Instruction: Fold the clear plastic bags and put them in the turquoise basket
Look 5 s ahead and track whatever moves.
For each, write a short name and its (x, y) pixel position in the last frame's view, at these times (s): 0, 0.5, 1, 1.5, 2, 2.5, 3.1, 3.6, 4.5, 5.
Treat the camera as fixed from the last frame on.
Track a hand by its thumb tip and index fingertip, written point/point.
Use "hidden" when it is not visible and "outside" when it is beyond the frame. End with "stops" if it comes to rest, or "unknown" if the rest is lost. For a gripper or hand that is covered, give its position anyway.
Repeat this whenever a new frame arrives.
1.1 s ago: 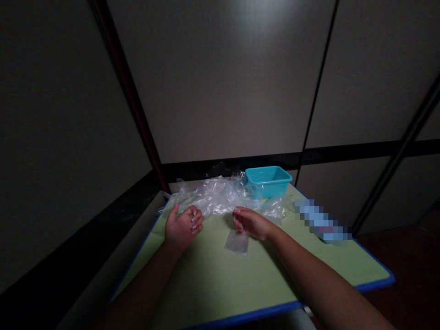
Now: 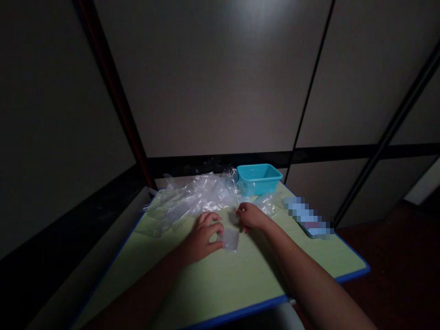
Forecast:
small folded clear plastic packet: (230, 239) (228, 241) (226, 243) (218, 239) (215, 228) (216, 223) (217, 225) (215, 232) (219, 234) (218, 229)
left hand: (224, 246)/(222, 238) (224, 250)/(220, 240) (225, 252)/(217, 239) (219, 227)/(219, 233) (212, 217)/(215, 221) (215, 221)/(214, 222) (214, 220)/(212, 219) (214, 224)/(210, 226) (217, 226)/(212, 228) (218, 225)/(213, 228)
right hand: (233, 211)/(236, 216) (226, 216)/(234, 223) (228, 235)/(231, 236) (218, 231)/(225, 230) (219, 224)/(227, 223) (218, 221)/(222, 221) (216, 227)/(225, 224) (218, 233)/(222, 231) (219, 228)/(226, 228) (221, 221)/(228, 222)

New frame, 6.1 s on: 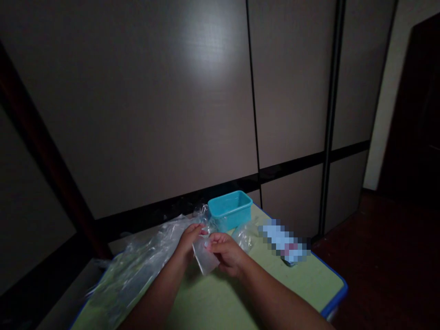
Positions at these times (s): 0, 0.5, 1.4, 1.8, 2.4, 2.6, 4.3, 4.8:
small folded clear plastic packet: (205, 255) (200, 258) (211, 246) (219, 229) hidden hidden hidden hidden
left hand: (205, 224)/(204, 228) (216, 208)/(213, 212) (218, 218)/(210, 214) (218, 221)/(210, 214) (218, 220)/(216, 208) (218, 220)/(217, 209) (221, 221)/(223, 214) (223, 221)/(222, 213)
right hand: (207, 248)/(210, 247) (203, 250)/(206, 248) (213, 240)/(215, 238) (222, 222)/(227, 225) (242, 206)/(243, 204) (242, 206)/(243, 205) (236, 217)/(238, 213) (242, 212)/(238, 215)

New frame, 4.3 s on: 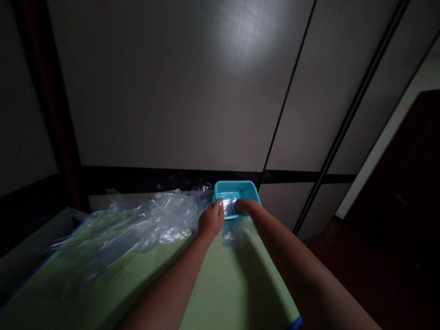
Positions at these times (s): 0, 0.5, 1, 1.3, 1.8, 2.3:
right hand: (232, 208)/(233, 204) (242, 204)/(237, 206) (241, 205)/(235, 199) (238, 207)/(228, 198) (233, 201)/(231, 200) (228, 199)/(229, 195)

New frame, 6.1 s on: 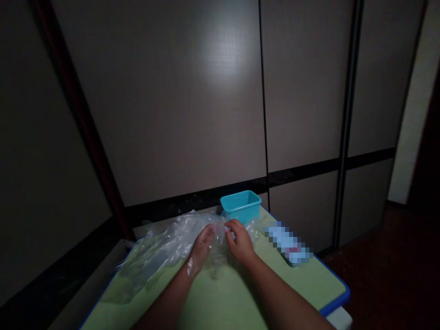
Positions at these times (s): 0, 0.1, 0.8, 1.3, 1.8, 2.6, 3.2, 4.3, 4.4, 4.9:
clear plastic disposable glove: (214, 247) (212, 259) (195, 294) (197, 313) (194, 308) (199, 324) (208, 291) (206, 284) (208, 284) (202, 289)
left hand: (209, 229)/(215, 229) (199, 237)/(210, 235) (188, 262)/(203, 249) (194, 267)/(210, 257) (188, 258)/(200, 249) unknown
right hand: (227, 231)/(222, 225) (223, 236)/(218, 227) (220, 242)/(218, 232) (217, 261)/(219, 256) (217, 257)/(222, 258) (211, 273)/(215, 277) (226, 244)/(232, 245) (230, 240)/(233, 246) (231, 240)/(233, 245) (229, 249)/(232, 252)

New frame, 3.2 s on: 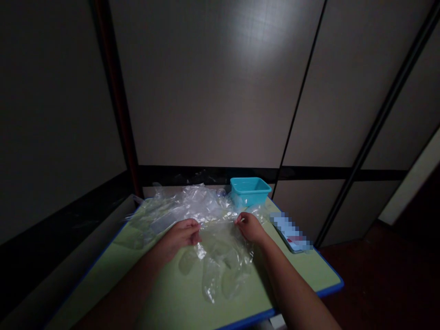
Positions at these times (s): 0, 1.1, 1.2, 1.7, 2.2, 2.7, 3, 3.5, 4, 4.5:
clear plastic disposable glove: (220, 256) (217, 250) (218, 250) (212, 253) (208, 274) (208, 280) (208, 276) (202, 275) stops
left hand: (202, 228)/(199, 231) (199, 224)/(200, 230) (203, 226)/(204, 234) (196, 215)/(197, 228) (209, 243)/(212, 229) (222, 273)/(227, 243) (210, 236)/(204, 214) (213, 265)/(207, 233) (197, 234)/(192, 213) (186, 228)/(180, 219)
right hand: (233, 220)/(238, 223) (236, 219)/(238, 224) (237, 218)/(238, 223) (234, 226)/(236, 229) (228, 236)/(229, 239) (228, 237)/(235, 243) (238, 218)/(239, 216) (212, 247)/(211, 228) (226, 233)/(228, 214) (228, 233)/(227, 217)

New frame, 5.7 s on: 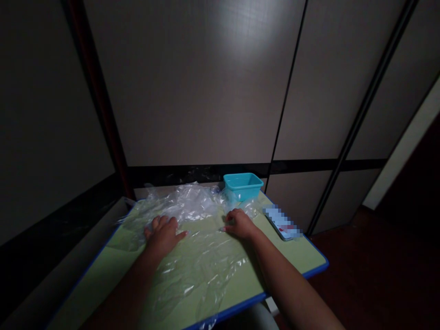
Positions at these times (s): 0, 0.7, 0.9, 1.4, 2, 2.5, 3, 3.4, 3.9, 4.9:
left hand: (185, 232)/(177, 230) (215, 252)/(213, 230) (216, 254)/(212, 232) (202, 242)/(197, 223) (223, 267)/(217, 234) unknown
right hand: (224, 230)/(227, 223) (221, 225)/(222, 215) (212, 235)/(212, 221) (211, 234)/(214, 218) (217, 227)/(219, 213) (210, 236)/(213, 220) unknown

